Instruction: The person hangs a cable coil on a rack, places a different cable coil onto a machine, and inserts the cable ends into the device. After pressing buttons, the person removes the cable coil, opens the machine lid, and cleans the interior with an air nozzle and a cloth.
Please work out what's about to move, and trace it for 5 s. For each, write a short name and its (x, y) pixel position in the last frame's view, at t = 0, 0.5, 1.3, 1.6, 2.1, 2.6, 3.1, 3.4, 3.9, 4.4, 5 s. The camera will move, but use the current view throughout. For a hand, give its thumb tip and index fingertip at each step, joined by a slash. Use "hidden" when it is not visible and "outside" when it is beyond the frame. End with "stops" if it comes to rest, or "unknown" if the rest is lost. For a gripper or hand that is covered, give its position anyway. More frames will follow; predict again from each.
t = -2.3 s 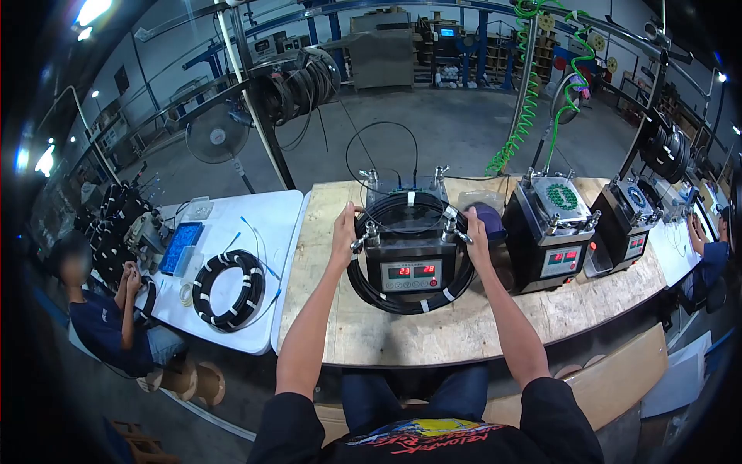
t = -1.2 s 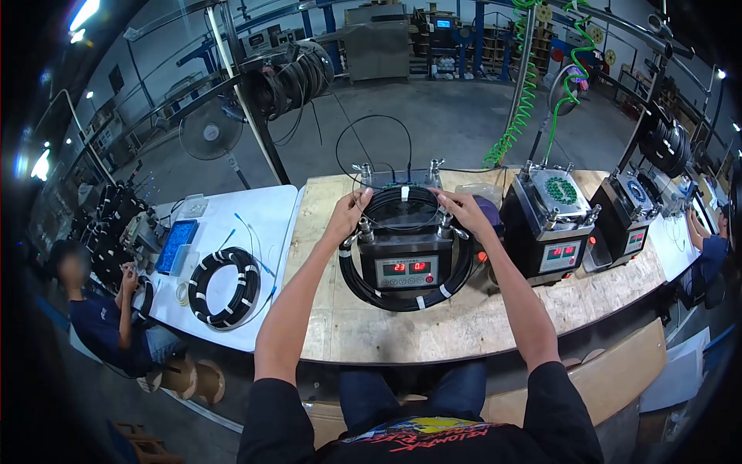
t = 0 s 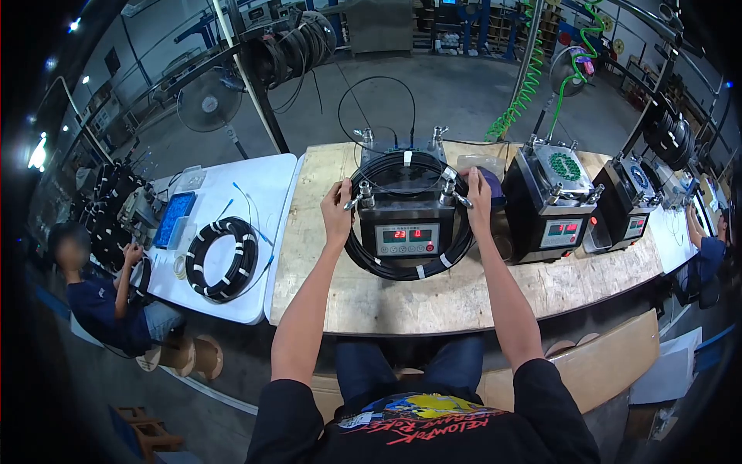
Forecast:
left hand: (345, 179)/(354, 195) (343, 201)/(355, 212) (337, 155)/(355, 166) (360, 144)/(364, 154) (357, 152)/(360, 157) (357, 155)/(361, 160) (357, 155)/(362, 157) (355, 154)/(359, 155) (355, 131)/(354, 133) (360, 126)/(358, 136) (357, 115)/(373, 129)
right hand: (473, 170)/(464, 175) (479, 194)/(467, 210) (467, 163)/(462, 158) (451, 129)/(454, 132) (447, 122)/(440, 126) (441, 120)/(450, 116) (426, 128)/(423, 126) (435, 130)/(432, 124) (456, 165)/(460, 152) (458, 165)/(458, 155) (458, 164)/(458, 158)

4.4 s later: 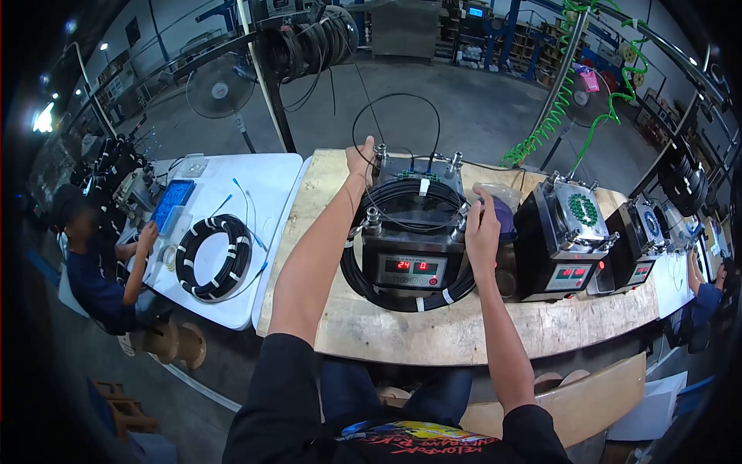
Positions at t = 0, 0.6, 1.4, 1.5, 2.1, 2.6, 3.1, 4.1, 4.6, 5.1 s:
left hand: (374, 138)/(370, 148) (372, 127)/(388, 144) (359, 230)/(355, 224) (372, 237)/(369, 230) (399, 235)/(363, 189) (400, 236)/(362, 190) (399, 234)/(362, 193) (398, 234)/(363, 190) (377, 215)/(369, 193) (413, 173)/(407, 164)
right hand: (478, 202)/(479, 190) (479, 202)/(478, 193) (486, 213)/(485, 202) (486, 215)/(486, 201) (480, 232)/(489, 227) (462, 242)/(493, 215) (445, 244)/(471, 214) (428, 173)/(430, 165) (453, 163)/(459, 164) (464, 178)/(471, 175)

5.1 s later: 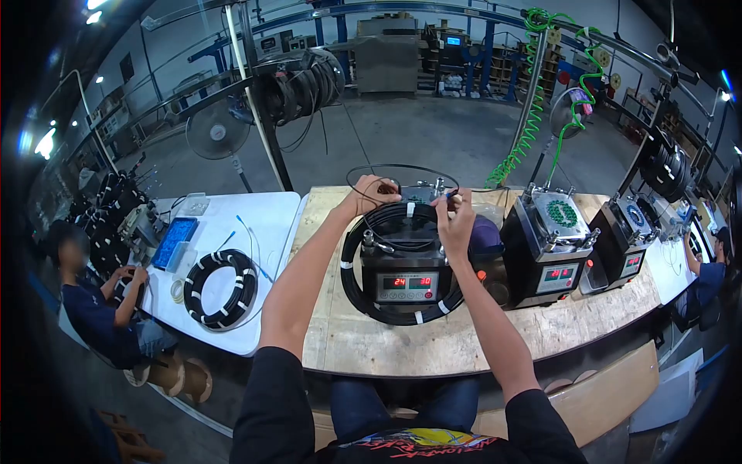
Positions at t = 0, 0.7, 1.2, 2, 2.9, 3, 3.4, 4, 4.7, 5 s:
black cable coil with white tape: (406, 263) (405, 263) (406, 266) (408, 269) (408, 265) (409, 265) (408, 264) (409, 328) (404, 366) (404, 367)
left hand: (400, 199)/(395, 192) (404, 189)/(398, 186) (339, 219)/(335, 217) (374, 320)/(386, 283) (350, 304)/(336, 286) (349, 298)/(335, 282) (360, 293)/(346, 274) (351, 362)/(340, 347) (358, 383)/(343, 375) (327, 365)/(315, 350)
right hand: (443, 197)/(449, 194) (441, 198)/(446, 195) (457, 215)/(463, 207) (440, 307)/(435, 300) (477, 289)/(480, 283) (471, 288)/(474, 285) (458, 286)/(460, 281) (465, 351)/(482, 327) (450, 372)/(467, 360) (457, 363)/(476, 358)

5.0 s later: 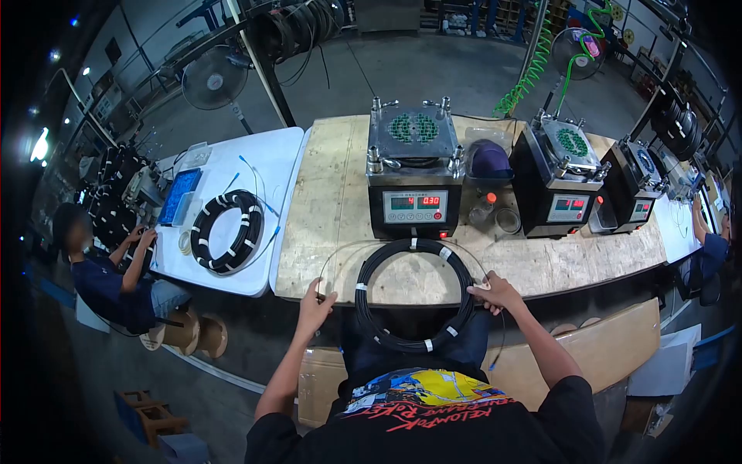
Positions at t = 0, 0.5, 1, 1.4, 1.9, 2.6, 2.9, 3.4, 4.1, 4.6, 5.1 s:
square metal lid plate with green holders: (413, 131) (413, 131) (412, 127) (406, 113) (387, 97) (375, 87) (381, 86) (385, 83) (381, 83) (374, 85) (373, 88)
metal air nozzle gun on green hose: hidden hidden (556, 114) (556, 114) (556, 114) (556, 114) (556, 114) (551, 132) (540, 108) (507, 135) (516, 190)
left hand: (336, 295)/(323, 281) (346, 175)/(344, 164) (395, 136)/(386, 125) (383, 130)/(380, 120) (365, 122)/(359, 126) (364, 111)/(352, 107) (371, 125)/(372, 105) (370, 125)/(373, 106) (371, 123)/(374, 106) (370, 125)/(372, 109) (369, 124)/(368, 109)
right hand: (468, 291)/(486, 287) (478, 157)/(474, 161) (443, 120)/(446, 129) (432, 97)/(434, 104) (428, 99)/(430, 101) (432, 114)/(434, 113) (481, 95)/(480, 95) (562, 115)/(564, 111) (541, 67)/(547, 65) (524, 86)/(523, 81) (520, 168)/(510, 166)

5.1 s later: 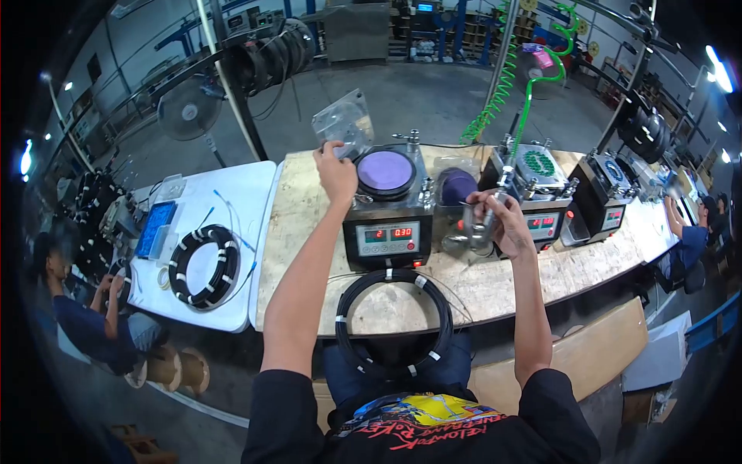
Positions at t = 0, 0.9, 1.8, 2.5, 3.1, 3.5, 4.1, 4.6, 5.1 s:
metal air nozzle gun on green hose: (485, 218) (420, 175) (408, 173) (407, 167) (397, 145) (428, 143) (448, 177) (437, 164) (407, 169)
purple polishing disc with black backing: (384, 171) (384, 171) (384, 171) (384, 171) (384, 171) (384, 171) (393, 177) (371, 145) (356, 131)
left hand: (341, 161)/(339, 145) (339, 159)/(336, 148) (336, 159)/(334, 149) (336, 160)/(333, 146) (335, 160)/(328, 147) (344, 154)/(336, 141) (389, 189)/(402, 168) (373, 161)/(388, 140) (346, 143)/(344, 115)
right hand: (488, 196)/(478, 195) (425, 145)/(432, 122) (415, 152)/(420, 130) (414, 149)/(418, 132) (407, 129)/(415, 118) (441, 125)/(448, 118) (455, 160)/(455, 148) (437, 146)/(440, 138) (411, 157)/(416, 149)

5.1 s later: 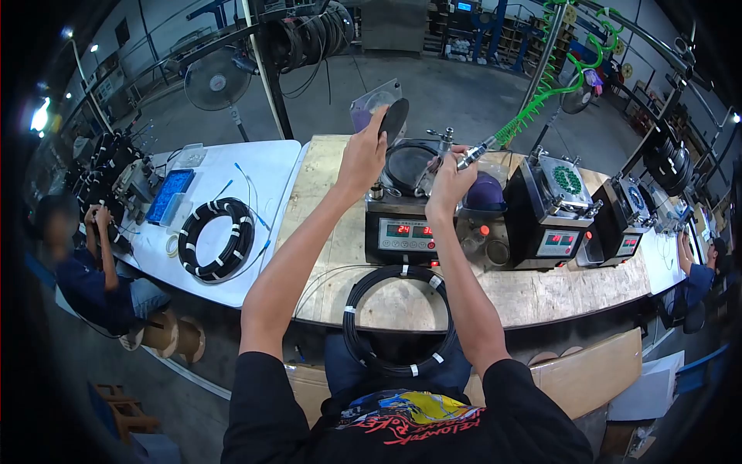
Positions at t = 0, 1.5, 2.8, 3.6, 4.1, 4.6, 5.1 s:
square metal lid plate with green holders: (376, 109) (376, 109) (390, 113) (387, 119) (385, 118) (380, 114) (378, 114)
metal air nozzle gun on green hose: (443, 168) (495, 169) (536, 148) (544, 158) stops
purple polishing disc with black backing: (393, 122) (418, 166) stops
small clear bottle with orange cap: (477, 239) (477, 239) (477, 239) (477, 239) (480, 237) (463, 161) (412, 145)
left hand: (383, 133)/(384, 104) (414, 185)/(423, 165) (376, 148)/(373, 125) (375, 147)/(366, 129) stops
right hand: (448, 156)/(453, 149) (502, 149)/(506, 141) (537, 121)/(536, 118) (528, 184)/(533, 166) (469, 244)/(482, 232) (471, 172)/(468, 148) (412, 155)/(413, 153)

